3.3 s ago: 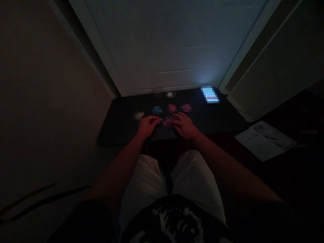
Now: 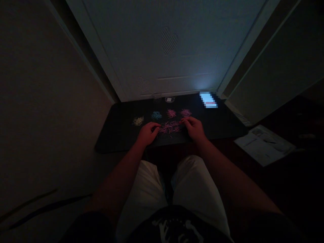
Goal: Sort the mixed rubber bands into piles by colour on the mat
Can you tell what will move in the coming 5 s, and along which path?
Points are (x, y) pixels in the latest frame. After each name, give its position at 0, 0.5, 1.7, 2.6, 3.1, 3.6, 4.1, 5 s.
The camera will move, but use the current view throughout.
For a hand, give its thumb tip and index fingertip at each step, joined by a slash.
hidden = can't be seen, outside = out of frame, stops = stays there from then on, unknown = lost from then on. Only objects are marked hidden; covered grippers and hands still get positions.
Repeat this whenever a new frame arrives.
left hand: (159, 129)/(161, 127) (161, 130)/(162, 127) (164, 133)/(164, 133) (163, 130)/(164, 129) (163, 129)/(163, 129) (163, 129)/(164, 129) (160, 126)/(160, 127) (149, 121)/(151, 122)
right hand: (184, 120)/(181, 121) (179, 123)/(178, 125) (165, 135)/(164, 134) (165, 132)/(164, 133) (168, 129)/(168, 129) (167, 129)/(167, 131) (182, 119)/(183, 121) (192, 125)/(187, 122)

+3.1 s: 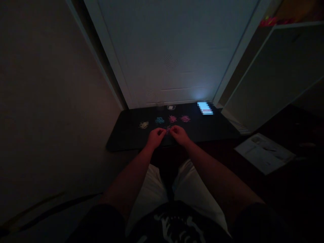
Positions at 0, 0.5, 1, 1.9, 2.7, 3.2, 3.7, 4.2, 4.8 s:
left hand: (166, 132)/(166, 132) (166, 132)/(166, 132) (163, 129)/(163, 130) (154, 125)/(156, 126) stops
right hand: (170, 132)/(170, 133) (169, 132)/(169, 134) (182, 124)/(183, 126) (191, 129)/(187, 127) (189, 127)/(189, 126) (188, 125)/(188, 125) (186, 130)/(184, 130) (183, 130)/(184, 131) (182, 130)/(182, 131)

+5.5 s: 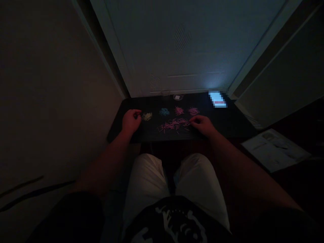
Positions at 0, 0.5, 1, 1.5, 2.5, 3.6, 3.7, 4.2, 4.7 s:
loose heap of mixed pink and purple rubber bands: (174, 124) (181, 123) (181, 124) (176, 124) stops
left hand: (141, 117)/(142, 113) (179, 129)/(181, 123) (180, 130)/(181, 124) (170, 127)/(172, 125) (160, 125)/(161, 118) (181, 127)/(181, 126) (182, 126)/(181, 124) (184, 124)/(184, 124) (176, 118)/(175, 119)

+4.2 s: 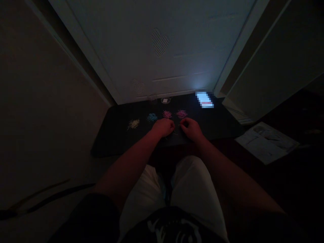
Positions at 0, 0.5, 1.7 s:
left hand: (173, 129)/(174, 129) (164, 123)/(164, 124) (146, 143)/(148, 144)
right hand: (181, 125)/(180, 125) (181, 124)/(180, 125) (181, 131)/(183, 133)

